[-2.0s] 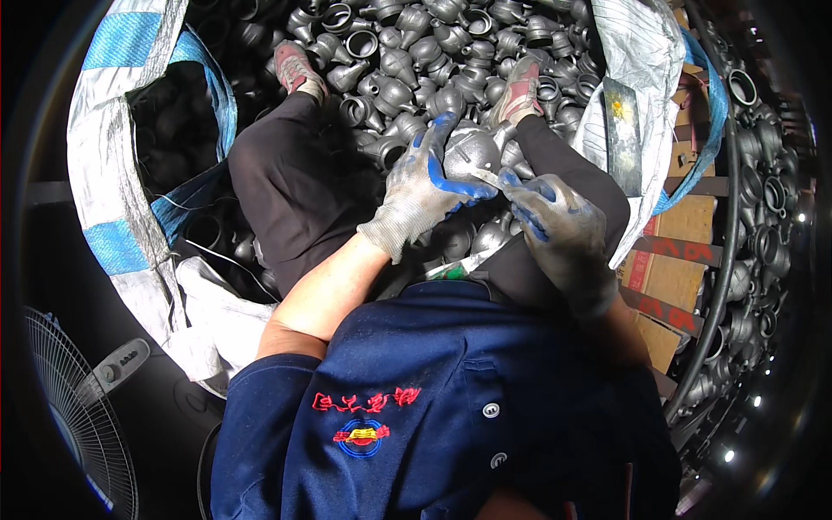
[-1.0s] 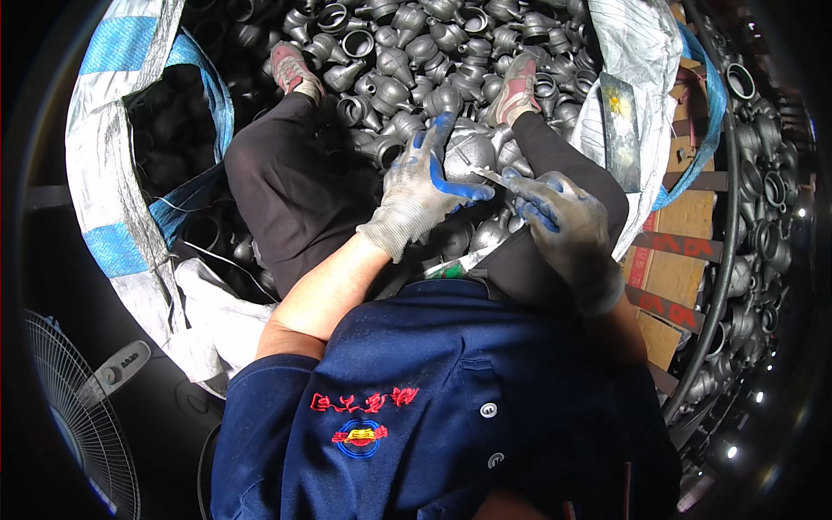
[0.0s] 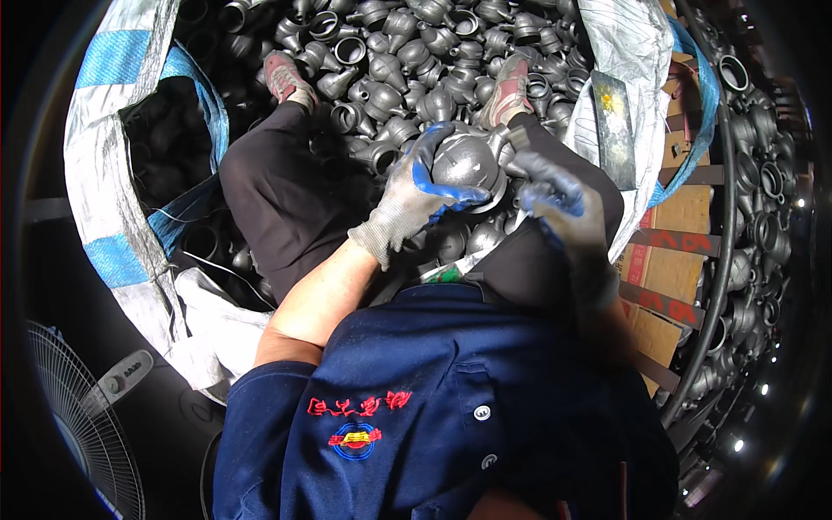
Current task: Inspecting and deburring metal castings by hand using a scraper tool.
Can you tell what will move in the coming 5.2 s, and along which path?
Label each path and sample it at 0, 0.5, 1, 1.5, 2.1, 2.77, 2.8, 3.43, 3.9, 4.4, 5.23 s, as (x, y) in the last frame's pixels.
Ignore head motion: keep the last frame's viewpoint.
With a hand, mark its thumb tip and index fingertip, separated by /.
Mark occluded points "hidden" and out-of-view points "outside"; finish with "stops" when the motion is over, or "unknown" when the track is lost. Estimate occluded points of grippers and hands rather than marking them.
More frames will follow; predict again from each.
flat metal scraper: (515, 169) (531, 132) (562, 142) (568, 144) (567, 148) (563, 150) (563, 150) (554, 147) (567, 134) (666, 134) (779, 153)
grey metal casting: (467, 166) (478, 194) (489, 192) (494, 197) (497, 191) (497, 193) (497, 193) (488, 176) (496, 165) (518, 167) hidden
left hand: (481, 197)/(449, 130) (479, 189)/(478, 160) (487, 209)/(483, 151) (486, 205)/(493, 160) (489, 231)/(503, 156) (485, 227)/(511, 171) (484, 228)/(512, 176) (449, 172)/(453, 152) (438, 151)/(444, 139) (449, 161)/(463, 156) (399, 103)/(405, 88)
right hand: (533, 192)/(525, 161) (497, 161)/(497, 148) (530, 156)/(522, 148) (537, 158)/(529, 148) (542, 153)/(529, 146) (542, 161)/(527, 150) (542, 161)/(526, 151) (525, 159)/(524, 148) (546, 152)/(542, 141) (552, 165)/(553, 146) (761, 159)/(753, 133)

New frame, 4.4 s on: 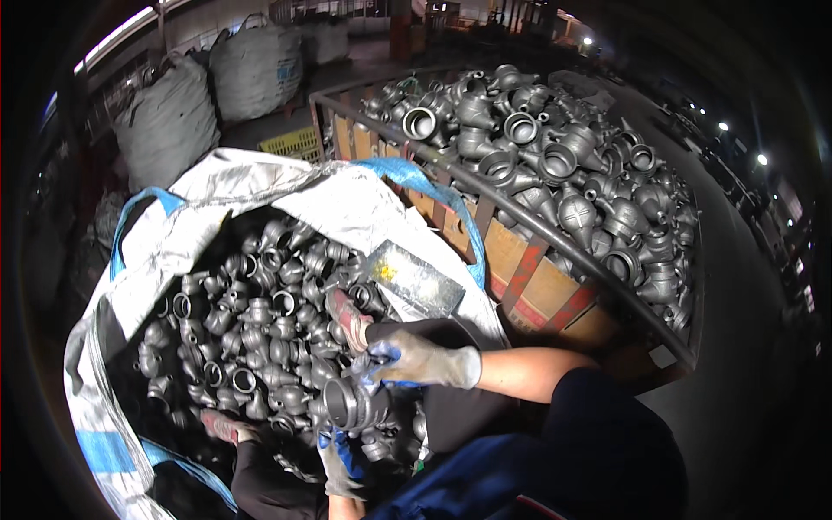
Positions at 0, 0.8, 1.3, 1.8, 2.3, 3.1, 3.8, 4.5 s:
flat metal scraper: (407, 267) (475, 129) (362, 348) (369, 351) (363, 359) (367, 353) (361, 344) (359, 361)
grey metal casting: hidden hidden hidden hidden hidden hidden (207, 418) (316, 397)
left hand: (337, 421)/(342, 410) (279, 421)/(276, 408) (226, 472)/(220, 472) (221, 510)/(212, 510) (200, 489)/(190, 487) (191, 482)/(192, 481) (203, 433)/(197, 413) (290, 414)/(291, 397)
right hand: (368, 381)/(364, 366) (472, 158)/(452, 152) (380, 369)/(370, 367) (379, 368)/(376, 369) (382, 373)/(372, 375) (390, 371)/(384, 373) (372, 366)/(363, 363) (375, 397)/(360, 387)

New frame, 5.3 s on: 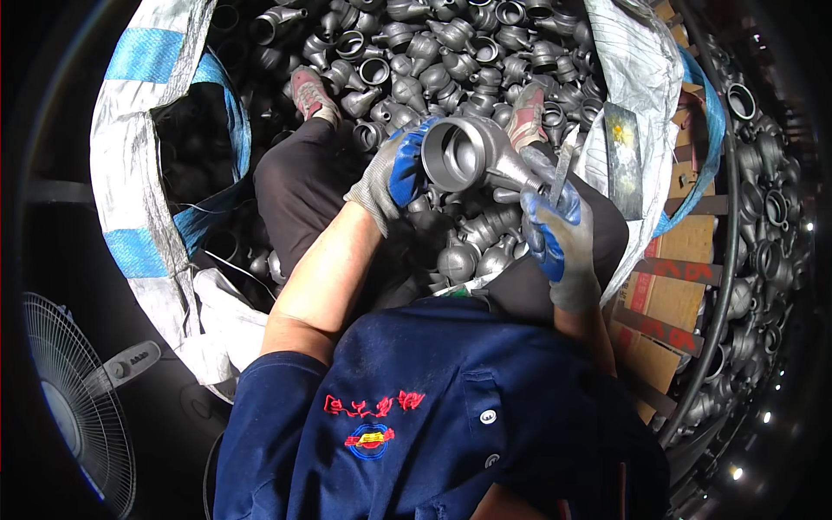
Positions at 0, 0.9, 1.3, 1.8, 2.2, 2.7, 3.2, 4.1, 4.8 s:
flat metal scraper: (563, 166) (572, 161) (565, 165) (562, 163) (554, 165) (546, 167) (542, 169) (561, 179) (547, 185)
grey metal casting: (473, 155) (485, 154) (488, 151) (495, 153) (490, 157) (482, 163) (468, 171) (498, 175) (482, 180)
left hand: (447, 161)/(459, 135) (443, 124)/(464, 127) (443, 119)/(460, 131) (451, 127)/(464, 118) (446, 126)/(461, 124) (443, 125)/(449, 122) (428, 117)/(431, 133) (475, 178)/(491, 142) (465, 156)/(475, 123)
right hand: (532, 197)/(528, 172) (546, 183)/(538, 165) (549, 177)/(540, 181) (551, 179)/(538, 180) (553, 187)/(533, 191) (548, 184)/(520, 192) (523, 198)/(511, 186) (534, 200)/(531, 177) (530, 219)/(532, 220)

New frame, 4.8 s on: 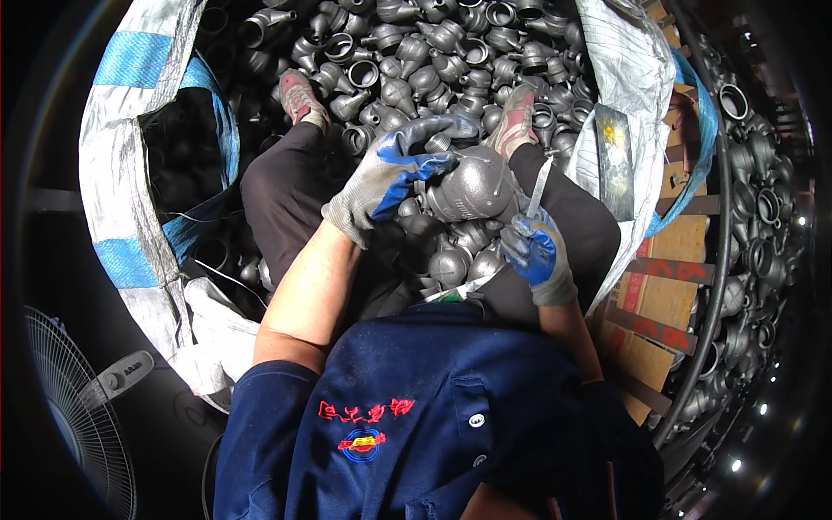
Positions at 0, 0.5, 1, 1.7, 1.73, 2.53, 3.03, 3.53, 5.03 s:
flat metal scraper: (538, 188) (575, 146) (555, 136) (530, 149) (529, 144) (524, 158) (518, 157) (524, 155) (596, 152)
grey metal casting: (473, 185) (451, 191) (454, 192) (155, 316) (137, 350) hidden hidden hidden hidden
left hand: (456, 162)/(465, 127) (462, 185)/(463, 118) (462, 183)/(459, 111) (148, 311)/(103, 278) (129, 348)/(86, 322) (248, 423)/(250, 419) (241, 243)/(221, 231) (223, 257)/(222, 254) (425, 129)/(456, 127)
right hand: (521, 222)/(524, 223) (548, 165)/(527, 160) (490, 156)/(489, 144) (510, 159)/(501, 151) (510, 159)/(501, 152) (501, 174)/(494, 168) (493, 177)/(485, 170) (496, 175)/(487, 168) (563, 166)/(553, 155)

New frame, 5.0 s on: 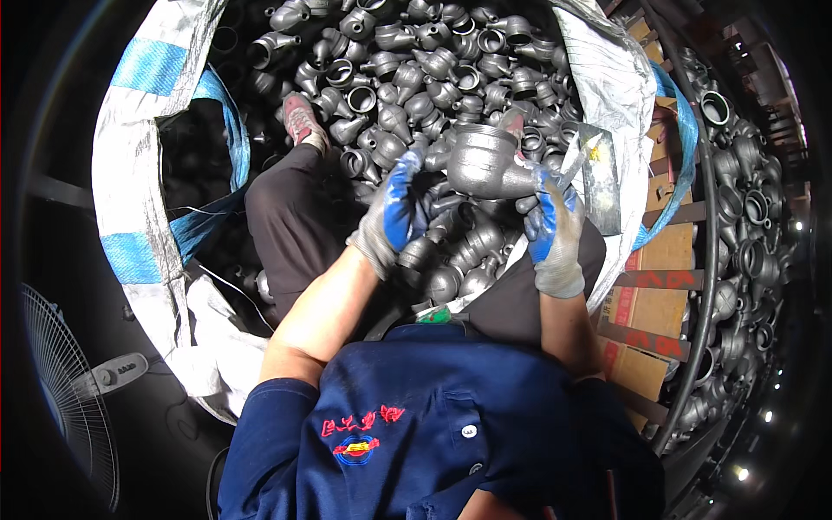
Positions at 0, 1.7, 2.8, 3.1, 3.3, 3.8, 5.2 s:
flat metal scraper: (576, 165) (499, 187) (455, 192) (454, 192) (457, 194) (458, 198) (491, 169)
grey metal casting: (485, 162) (428, 168) (417, 169) (419, 169) (422, 171) (420, 173) (432, 186)
left hand: (416, 148)/(445, 147) (395, 138)/(435, 131) (386, 145)/(439, 142) (385, 144)/(439, 141) (391, 146)/(436, 143) (409, 149)/(441, 144) (423, 165)/(450, 155)
right hand: (544, 180)/(536, 171) (483, 215)/(473, 193) (478, 228)/(473, 198) (471, 224)/(466, 193) (477, 227)/(471, 201) (481, 235)/(480, 208) (462, 191)/(470, 159)

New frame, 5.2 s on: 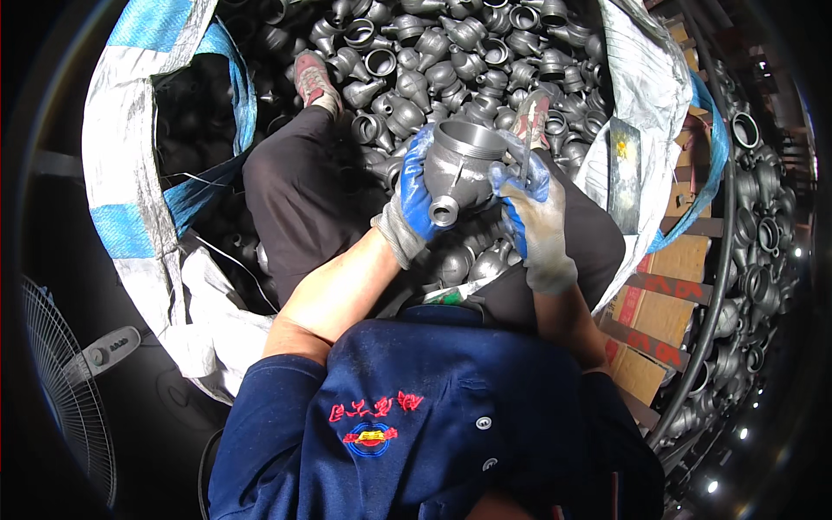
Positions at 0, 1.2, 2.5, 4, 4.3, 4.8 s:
flat metal scraper: (526, 156) (529, 169) (554, 188) (569, 193) (645, 231) (738, 296)
grey metal casting: (462, 166) (463, 165) (487, 166) (503, 168) (447, 192) (716, 243)
left hand: (456, 143)/(483, 135) (473, 162)/(489, 143) (454, 141)/(463, 116) (466, 144)/(477, 131) (422, 164)/(432, 154) (443, 161)/(460, 160)
right hand: (494, 176)/(503, 141) (489, 186)/(507, 153) (531, 211)/(529, 193) (554, 218)/(537, 200) (486, 226)/(482, 206) (725, 333)/(714, 273)

